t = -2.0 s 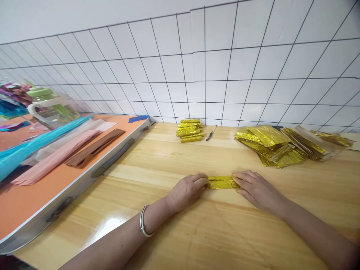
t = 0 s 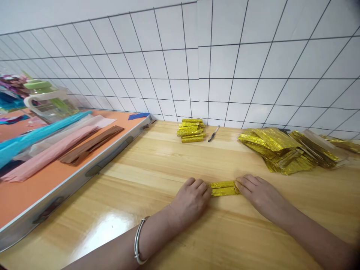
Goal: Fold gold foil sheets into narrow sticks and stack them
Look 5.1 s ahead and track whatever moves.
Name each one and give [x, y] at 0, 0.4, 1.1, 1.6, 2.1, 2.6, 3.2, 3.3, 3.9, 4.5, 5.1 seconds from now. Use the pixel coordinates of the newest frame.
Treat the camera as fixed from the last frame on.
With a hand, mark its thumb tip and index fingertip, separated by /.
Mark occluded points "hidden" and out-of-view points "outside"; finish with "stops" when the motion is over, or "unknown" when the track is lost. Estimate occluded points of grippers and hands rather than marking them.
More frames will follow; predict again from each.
left hand: [207, 197]/[211, 193] [204, 197]/[211, 191] [206, 196]/[209, 194] [209, 191]/[209, 193] [208, 186]/[205, 188] [208, 193]/[213, 191] [206, 197]/[212, 189] [207, 195]/[210, 192] [209, 193]/[211, 192] [215, 195]/[219, 193] [217, 191]/[217, 191]
right hand: [246, 191]/[234, 185] [248, 192]/[236, 185] [245, 196]/[240, 186] [245, 191]/[240, 189] [242, 185]/[243, 189] [241, 186]/[239, 181] [243, 190]/[232, 185] [242, 193]/[231, 187] [243, 192]/[233, 188] [246, 195]/[239, 185] [244, 191]/[238, 189]

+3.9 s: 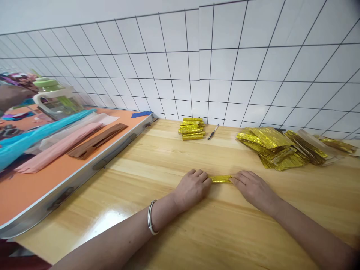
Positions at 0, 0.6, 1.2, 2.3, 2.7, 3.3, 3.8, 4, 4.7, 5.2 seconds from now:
left hand: [208, 186]/[209, 185] [214, 187]/[217, 186] [215, 184]/[215, 185] [213, 181]/[210, 182] [211, 180]/[211, 182] [213, 179]/[214, 181] [211, 207]/[217, 186] [208, 192]/[215, 184] [214, 181]/[214, 181] [213, 175]/[214, 176]
right hand: [239, 185]/[230, 182] [242, 188]/[236, 179] [240, 184]/[235, 183] [238, 186]/[235, 186] [238, 186]/[234, 188] [236, 188]/[233, 187] [237, 189]/[228, 186] [236, 189]/[229, 187] [230, 184]/[229, 185] [228, 180]/[230, 182]

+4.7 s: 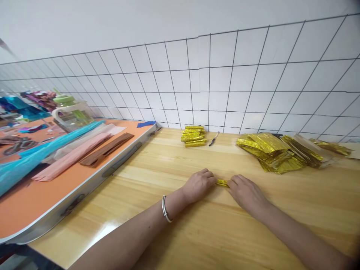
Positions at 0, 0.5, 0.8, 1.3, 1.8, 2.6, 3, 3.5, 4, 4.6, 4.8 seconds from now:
gold foil sheet: [222, 183] [222, 181] [222, 182] [222, 184] [227, 183] [238, 151] [233, 148] [237, 149] [223, 148] [246, 137] [258, 146]
left hand: [215, 185]/[215, 185] [215, 179]/[215, 180] [214, 177]/[213, 177] [212, 181]/[211, 180] [216, 180]/[214, 180] [234, 130]/[237, 128] [230, 132]/[233, 131] [236, 138]/[240, 142] [216, 126]/[218, 131] [229, 137]/[229, 138] [247, 157]/[242, 158]
right hand: [231, 187]/[230, 188] [229, 183]/[231, 185] [231, 181]/[231, 182] [233, 185]/[232, 184] [241, 188]/[241, 192] [244, 163]/[247, 168] [235, 158]/[235, 168] [239, 157]/[232, 158] [228, 162]/[229, 167] [267, 138]/[264, 136] [283, 131]/[279, 138]

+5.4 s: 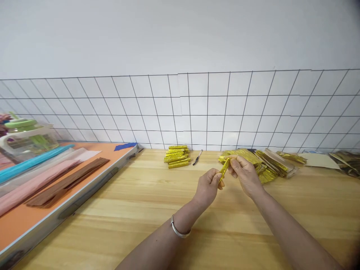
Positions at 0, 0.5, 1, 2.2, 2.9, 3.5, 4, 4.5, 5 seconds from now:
gold foil sheet: [224, 169] [223, 179] [226, 173] [214, 166] [210, 173] [208, 172] [210, 174] [205, 174] [203, 175]
left hand: [221, 174]/[222, 180] [225, 176]/[226, 182] [227, 178]/[228, 185] [204, 163]/[204, 164] [205, 168]/[205, 171] [209, 165]/[208, 171] [211, 167]/[209, 173] [201, 163]/[200, 168] [196, 160]/[194, 166]
right hand: [232, 160]/[227, 161] [225, 165]/[225, 170] [232, 160]/[231, 164] [228, 167]/[228, 170] [215, 178]/[221, 184] [211, 179]/[213, 185] [210, 179]/[214, 188] [209, 180]/[207, 185] [210, 183]/[209, 189]

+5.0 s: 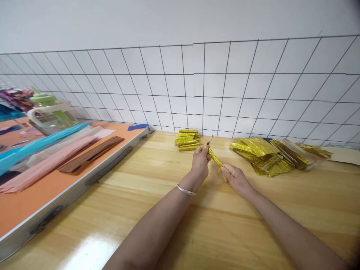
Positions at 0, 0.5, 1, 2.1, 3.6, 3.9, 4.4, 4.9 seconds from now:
gold foil sheet: [216, 160] [215, 161] [209, 162] [217, 161] [244, 167] [243, 166] [227, 173] [242, 161]
left hand: [209, 145]/[207, 150] [209, 146]/[207, 152] [201, 144]/[197, 151] [213, 148]/[214, 151] [242, 179]/[235, 186] [242, 178]/[238, 186] [233, 167]/[232, 173] [240, 171]/[239, 177]
right hand: [223, 169]/[221, 174] [219, 172]/[219, 178] [215, 172]/[214, 178] [220, 171]/[219, 178] [250, 150]/[246, 155] [251, 150]/[247, 156] [232, 161]/[234, 170] [250, 149]/[248, 156]

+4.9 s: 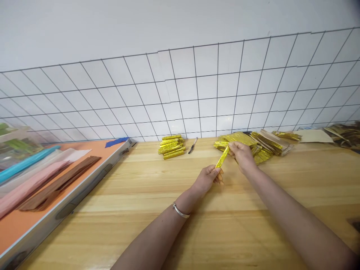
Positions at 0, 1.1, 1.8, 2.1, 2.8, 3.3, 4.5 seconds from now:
gold foil sheet: [222, 158] [222, 160] [225, 162] [226, 163] [217, 159] [223, 162] [207, 163]
left hand: [221, 168]/[222, 174] [221, 170]/[222, 177] [226, 172]/[224, 181] [226, 173]/[223, 184] [219, 168]/[218, 177] [222, 172]/[221, 181] [197, 161]/[196, 165]

